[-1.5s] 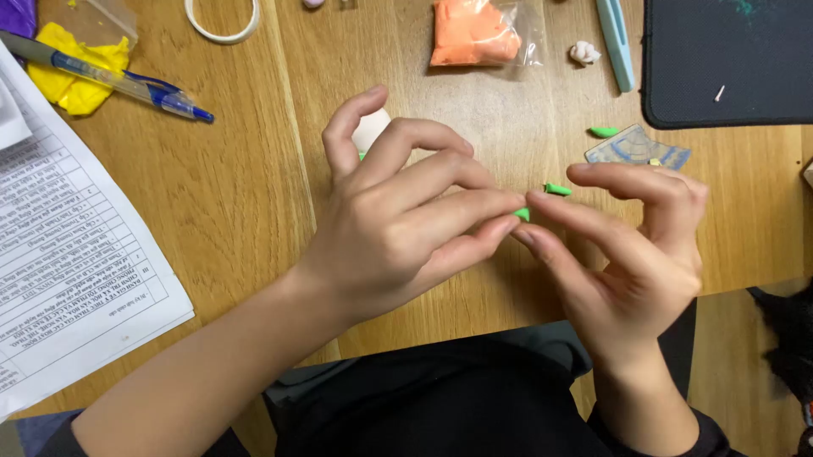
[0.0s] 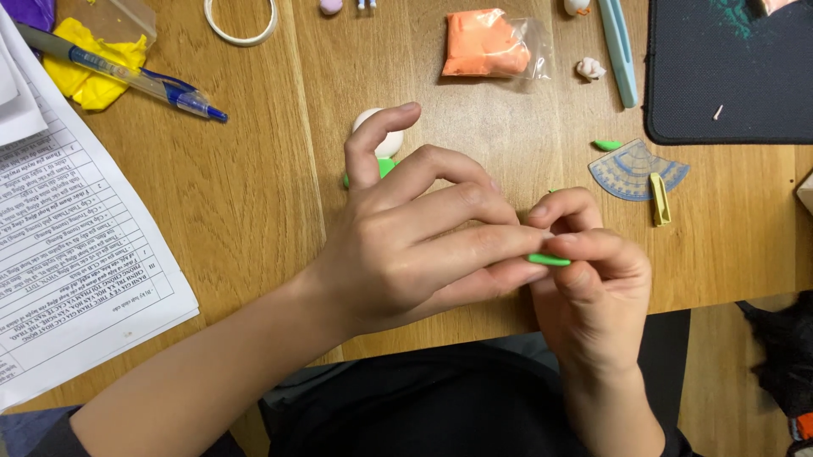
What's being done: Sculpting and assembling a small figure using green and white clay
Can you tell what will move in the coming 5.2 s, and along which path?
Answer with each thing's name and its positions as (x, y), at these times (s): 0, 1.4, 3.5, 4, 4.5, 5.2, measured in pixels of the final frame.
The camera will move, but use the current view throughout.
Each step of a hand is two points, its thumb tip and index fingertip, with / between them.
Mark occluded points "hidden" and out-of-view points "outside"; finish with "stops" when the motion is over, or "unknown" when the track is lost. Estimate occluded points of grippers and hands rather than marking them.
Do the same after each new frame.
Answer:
small green clay strip: (547, 259) (536, 226) hidden hidden hidden (480, 331)
folded stack of printed papers: (66, 228) (66, 228) (31, 235) (46, 238) outside outside
left hand: (539, 254)/(542, 236) (523, 223)/(525, 209) outside outside (110, 297)/(38, 281) (470, 335)/(480, 313)
right hand: (567, 271)/(560, 247) (533, 231)/(568, 209) unknown

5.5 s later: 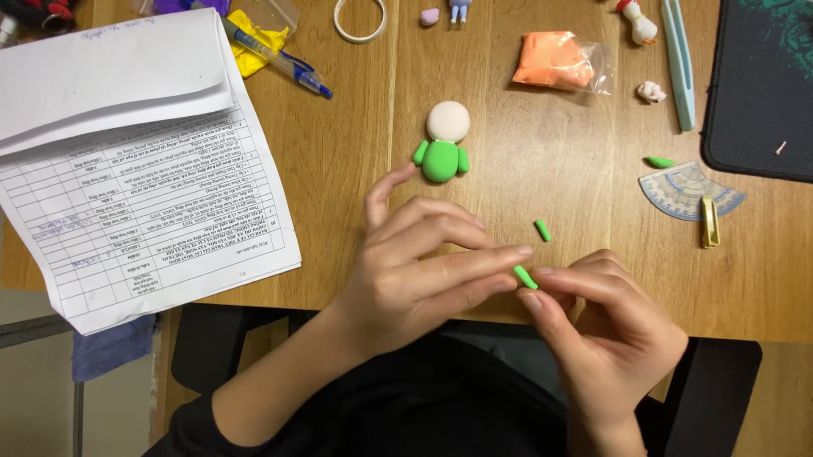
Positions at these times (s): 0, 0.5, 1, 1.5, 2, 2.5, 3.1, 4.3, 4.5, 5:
small green clay strip: (525, 277) (531, 269) (519, 278) (493, 240) (502, 226) (503, 219) (503, 219) (503, 219) (501, 221) (475, 236)
small green clay strip: (542, 230) (542, 230) (542, 230) (542, 230) (545, 237) (548, 281) (536, 282) (537, 231) (541, 226) (530, 218)
left hand: (513, 278)/(525, 250) (504, 304)/(520, 236) (510, 277)/(519, 261) (495, 247)/(487, 238) (512, 232)/(511, 212) (531, 278)/(547, 267) (517, 281)/(530, 270) (504, 238)/(489, 216) (500, 229)/(495, 219) (472, 237)/(461, 239)
right hand: (525, 288)/(542, 276) (537, 274)/(555, 269) (525, 297)/(546, 266) (542, 255)/(565, 222) (550, 242)/(555, 233) (551, 297)/(569, 256) (545, 299)/(550, 271) (539, 233)/(552, 224) (539, 238)/(557, 217) (535, 219)/(543, 214)

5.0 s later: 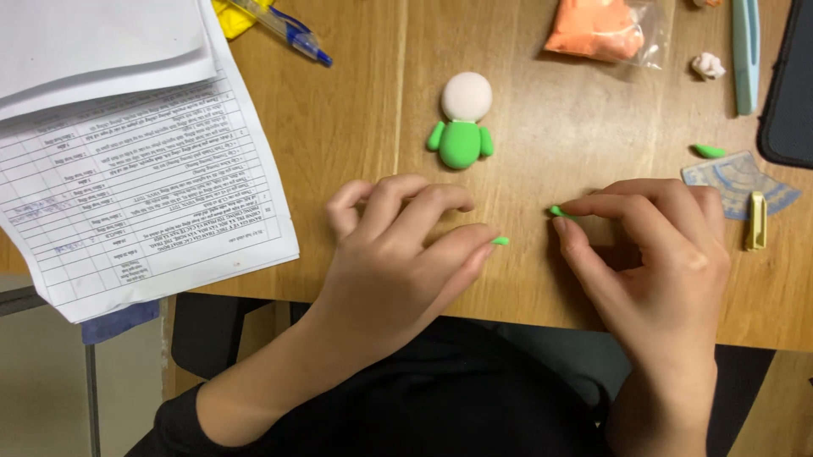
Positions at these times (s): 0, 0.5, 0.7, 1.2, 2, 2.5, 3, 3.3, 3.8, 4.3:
small green clay strip: (499, 241) (444, 105) (438, 86) (438, 74) (410, 62) (424, 69) (397, 63) (412, 83) (439, 120) (458, 149)
small green clay strip: (556, 211) (502, 135) (501, 124) (488, 129) hidden hidden (559, 113) (538, 88) stops
left hand: (492, 234)/(480, 237) (445, 125)/(440, 113) (438, 120)/(448, 102) (437, 117)/(447, 96) (436, 89)/(440, 64) (445, 90)/(449, 66) (433, 88)/(436, 68) (457, 124)/(448, 57) (474, 174)/(477, 100) (476, 170)/(479, 114)
right hand: (562, 211)/(572, 206) (512, 141)/(521, 125) (503, 135)/(514, 113) (496, 146)/(501, 120) unknown

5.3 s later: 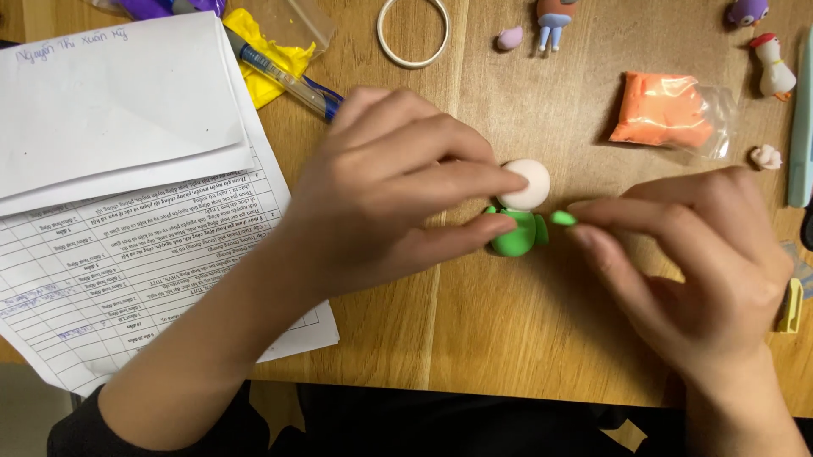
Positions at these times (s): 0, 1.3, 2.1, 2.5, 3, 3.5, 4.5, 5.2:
small green clay strip: hidden hidden (460, 167) (462, 178) (508, 208) (516, 207) (530, 240) (555, 236)
small green clay strip: (563, 218) (551, 253) (551, 225) (546, 226) (542, 224) (546, 228) (583, 196) (583, 196)
left hand: (519, 215)/(510, 180) (535, 247)/(542, 237) (435, 172)/(437, 154) (443, 147)/(434, 173) (495, 199)/(490, 192) (510, 192)/(492, 202) (521, 220)/(506, 224) (532, 237)/(520, 217)
right hand: (580, 215)/(586, 201) (564, 250)/(576, 231) (565, 230)/(576, 210) (562, 227)/(568, 209) (562, 226)/(566, 215) (564, 227)/(567, 213) (541, 252)/(551, 232) (575, 248)/(578, 219)

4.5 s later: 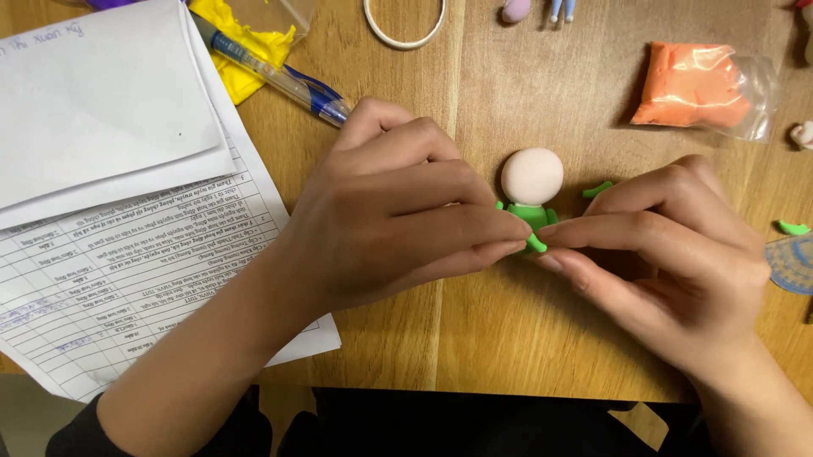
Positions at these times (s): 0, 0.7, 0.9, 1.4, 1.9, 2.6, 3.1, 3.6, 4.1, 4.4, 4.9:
small green clay strip: (535, 241) (562, 232) (578, 223) (533, 233) (522, 224) (515, 206) (516, 204) (517, 212) (517, 209) (512, 205) hidden
small green clay strip: (597, 190) (597, 190) (597, 190) (597, 190) (597, 190) (597, 190) (597, 190) (597, 190) (597, 190) (597, 190) (559, 218)
left hand: (523, 223)/(506, 229) (536, 241)/(522, 219) (540, 228)/(544, 213) (519, 227)/(514, 215) (515, 217)/(507, 199) (509, 201)/(488, 189) (509, 193)/(485, 195) (510, 194)/(483, 196) (509, 201)/(483, 195) (509, 206)/(485, 194) (525, 216)/(500, 212)
right hand: (547, 251)/(558, 229) (585, 239)/(588, 209) (607, 227)/(597, 207) (546, 257)/(576, 217) (542, 238)/(553, 215) (570, 213)/(580, 196) (554, 226)/(562, 203) (547, 234)/(549, 211) (557, 223)/(567, 199) (631, 200)/(639, 159) (568, 227)/(576, 202)

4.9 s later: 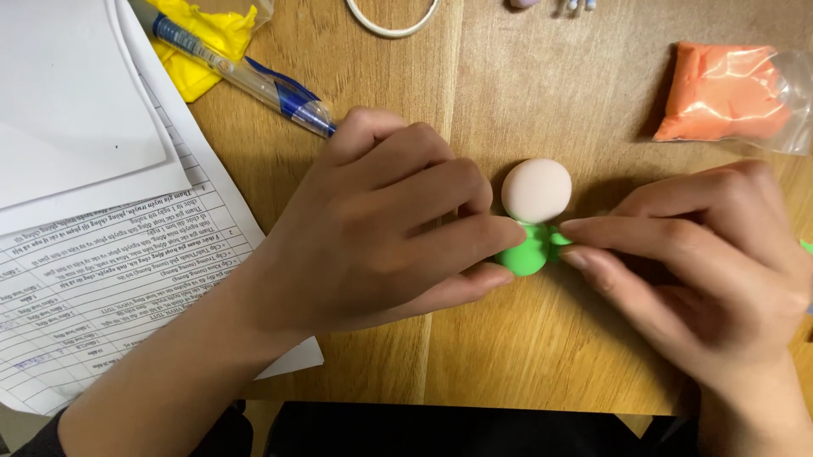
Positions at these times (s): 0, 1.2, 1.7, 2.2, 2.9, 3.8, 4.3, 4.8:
small green clay strip: (560, 239) hidden hidden (563, 226) (548, 231) stops
left hand: (523, 240)/(495, 237) (521, 244)/(492, 211) (515, 248)/(484, 211) (512, 250)/(476, 214) (519, 237)/(489, 226) (523, 241)/(502, 216) (504, 209)/(509, 221) (516, 199)/(510, 221)

